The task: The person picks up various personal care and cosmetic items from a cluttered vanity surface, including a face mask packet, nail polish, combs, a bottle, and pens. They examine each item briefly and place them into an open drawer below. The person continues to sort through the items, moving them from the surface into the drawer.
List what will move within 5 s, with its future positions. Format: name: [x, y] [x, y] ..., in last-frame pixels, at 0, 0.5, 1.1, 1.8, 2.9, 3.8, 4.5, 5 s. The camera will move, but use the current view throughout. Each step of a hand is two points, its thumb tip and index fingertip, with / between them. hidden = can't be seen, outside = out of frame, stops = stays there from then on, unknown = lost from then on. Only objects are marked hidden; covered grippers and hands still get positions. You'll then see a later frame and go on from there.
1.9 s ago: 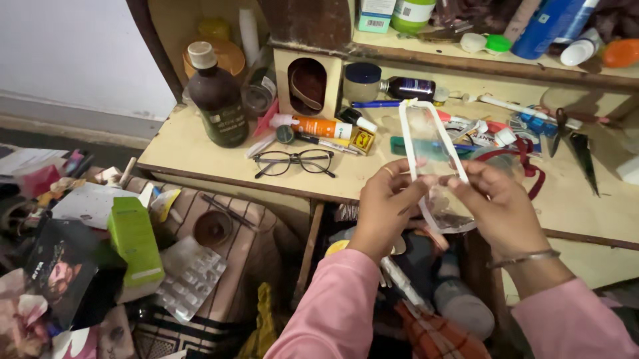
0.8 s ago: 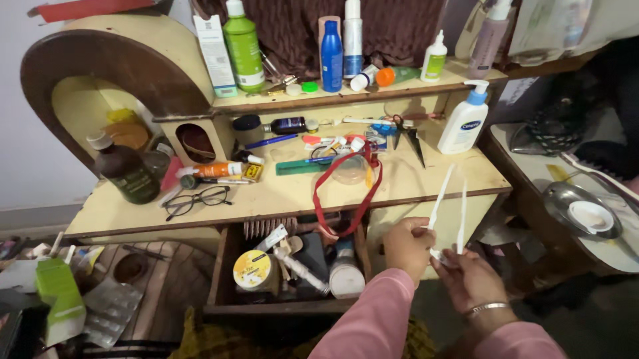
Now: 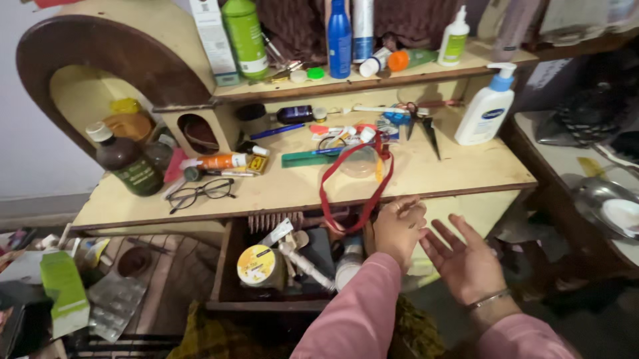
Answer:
clear phone case with white rim: [439, 273] [433, 312] [433, 312] [433, 312] hidden hidden hidden hidden
round clear plastic container: [358, 163] [358, 163] [346, 155] [361, 150] [343, 188] [323, 247] [322, 252] [322, 252]
red lanyard: [356, 183] [356, 183] [343, 143] [356, 136] [357, 155] [357, 155] [338, 197] [345, 187]
left hand: [421, 207]/[419, 201] [361, 192]/[353, 183] [331, 158]/[310, 141] [337, 148]/[333, 141] [324, 177]/[329, 178] [311, 249]/[303, 237] [308, 232]/[301, 222] [318, 223]/[312, 201]
right hand: [462, 221]/[450, 218] [417, 184]/[407, 182] [370, 145]/[362, 144] [371, 162]/[382, 143] [365, 191]/[359, 186] [343, 247]/[336, 240] [339, 241]/[344, 235] [337, 221]/[334, 216]

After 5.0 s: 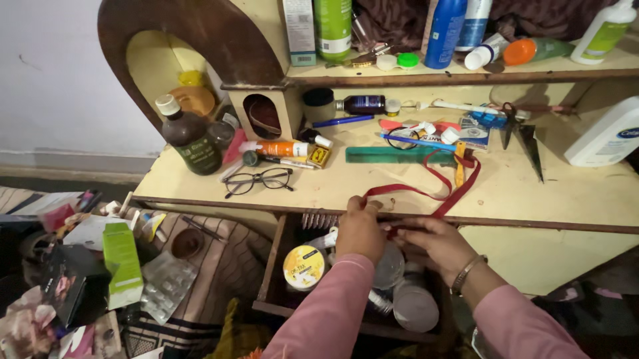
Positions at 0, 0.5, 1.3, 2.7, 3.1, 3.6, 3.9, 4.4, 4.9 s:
red lanyard: [424, 197] [428, 175] [350, 175] stops
green comb: [399, 156] [399, 156] [399, 156] [395, 169] [398, 175] [389, 158] [371, 172] [338, 149] [360, 147]
left hand: [383, 231]/[379, 205] [386, 188]/[381, 178] [351, 190]/[347, 178] [345, 175]/[341, 161] [343, 173]/[340, 160] [339, 169]/[333, 156] [340, 171]/[340, 165] [285, 161]/[285, 160] [299, 160]/[301, 160]
right hand: [405, 232]/[400, 225] [468, 195]/[471, 182] [447, 186]/[448, 164] [413, 179]/[413, 153] [409, 189]/[407, 158] [416, 156]/[414, 145] [395, 175]/[399, 161] [497, 161]/[512, 144] [407, 157]/[427, 111]

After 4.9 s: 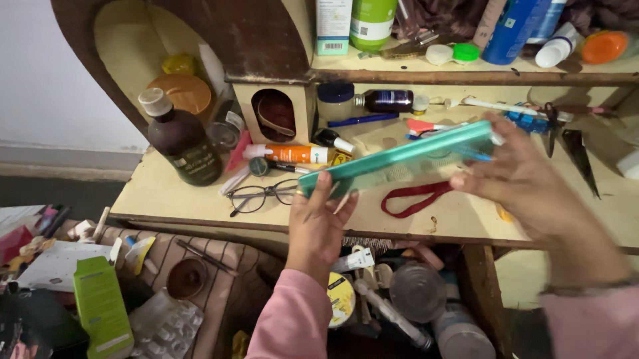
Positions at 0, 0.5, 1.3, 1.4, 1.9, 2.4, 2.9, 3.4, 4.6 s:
green comb: [396, 160] [408, 186] [433, 191] [423, 186] [452, 187] [453, 195] [438, 178] [449, 191] [451, 279]
left hand: [323, 176]/[323, 174] [332, 184]/[334, 179] [341, 190]/[343, 187] [335, 189]/[336, 185] [354, 187]/[356, 187] [363, 188]/[366, 184] [349, 182]/[352, 179] [361, 185]/[362, 181] [352, 262]/[341, 235]
right hand: [464, 177]/[484, 120] [471, 200]/[467, 188] [506, 200]/[501, 182] [522, 216]/[516, 205] [537, 176]/[500, 145] [513, 211]/[506, 201] [584, 235]/[608, 186] [501, 194]/[517, 162] [536, 279]/[527, 261]

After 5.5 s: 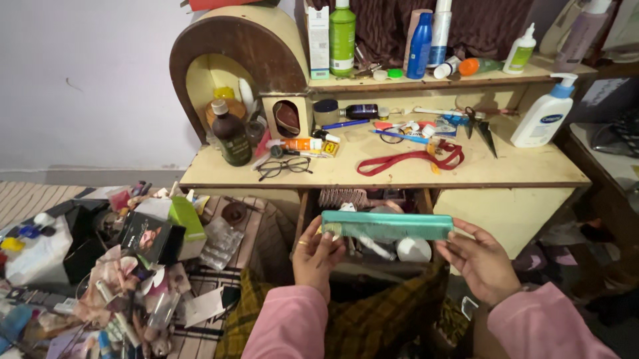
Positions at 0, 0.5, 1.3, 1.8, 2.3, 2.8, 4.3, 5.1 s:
green comb: [386, 225] [378, 217] [369, 209] [362, 199] stops
yellow matchbox: [329, 148] [329, 148] [329, 148] [329, 148] [329, 148] [340, 151] [398, 162] [379, 182]
left hand: [327, 235]/[321, 220] [329, 224]/[321, 211] [328, 220]/[321, 207] [341, 202]/[332, 187] [352, 177]/[346, 161] [349, 164]/[344, 151] [372, 178]/[359, 164] [380, 192]/[369, 178]
right hand: [456, 237]/[452, 225] [437, 232]/[434, 220] [414, 219]/[422, 212] [418, 193]/[421, 184] [395, 183]/[399, 167] [392, 176]/[395, 164] [390, 181]/[414, 161] [378, 204]/[388, 175]

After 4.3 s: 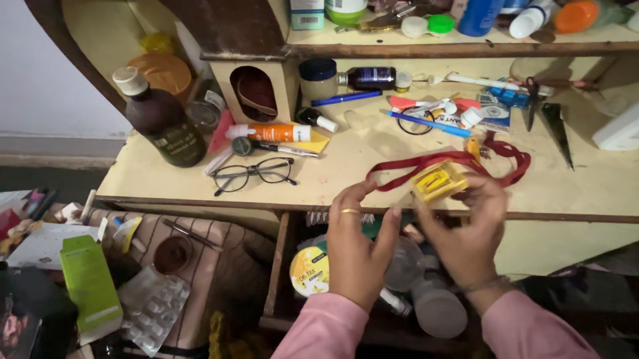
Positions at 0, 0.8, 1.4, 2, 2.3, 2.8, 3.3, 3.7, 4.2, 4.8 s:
yellow matchbox: [438, 182] [403, 211] [408, 233] [427, 238] stops
pink and white double-ended applicator: [434, 104] [434, 104] [434, 104] [434, 104] [434, 104] [434, 104] [434, 104] [415, 102] [426, 117] [422, 148]
light blue pen: [429, 124] [429, 124] [429, 124] [429, 124] [429, 124] [422, 137] [410, 135] [395, 150] stops
left hand: [394, 211]/[373, 183] [402, 226]/[386, 197] [394, 234]/[376, 194] [376, 209]/[362, 178] [375, 203]/[362, 172] [377, 199]/[363, 169] [380, 196]/[366, 169] [380, 197]/[366, 168] [379, 194]/[365, 165] [378, 169]/[360, 146]
right hand: [418, 202]/[462, 177] [396, 237]/[415, 193] [410, 238]/[410, 228] [419, 182]/[432, 153] [414, 150]/[441, 99] [411, 151]/[423, 129] [407, 159]/[416, 116] [399, 138]/[422, 96] [425, 122]/[419, 112] [447, 149]/[435, 139]

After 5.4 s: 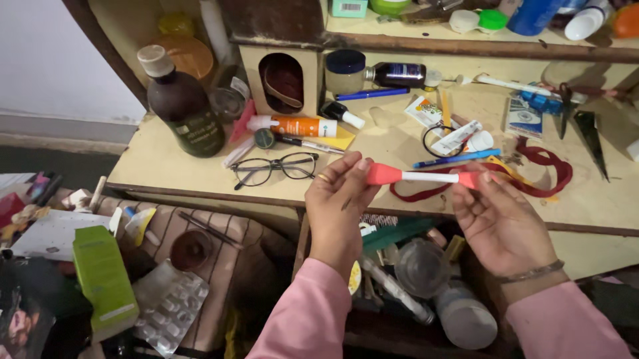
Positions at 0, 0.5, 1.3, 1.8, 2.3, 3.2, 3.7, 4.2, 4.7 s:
red lanyard: [509, 176] [509, 176] [509, 176] [509, 176] [509, 176] [476, 167] [467, 146] [446, 150] [461, 143]
pink and white double-ended applicator: [427, 177] [417, 169] [428, 166] [420, 176] [414, 244] [383, 219] [383, 219] hidden hidden
left hand: [361, 163]/[359, 156] [346, 162]/[354, 160] [359, 169]/[360, 161] [355, 169]/[353, 160] [371, 235]/[368, 231] [381, 184]/[376, 172] [391, 184]/[371, 153] [429, 197]/[430, 177] [411, 186]/[419, 186]
right hand: [489, 175]/[475, 167] [493, 170]/[487, 163] [498, 164]/[497, 159] [484, 182]/[479, 178] [449, 243]/[444, 240] [487, 189]/[489, 163] [516, 155]/[507, 154] [441, 191]/[443, 177] [524, 148]/[527, 139]

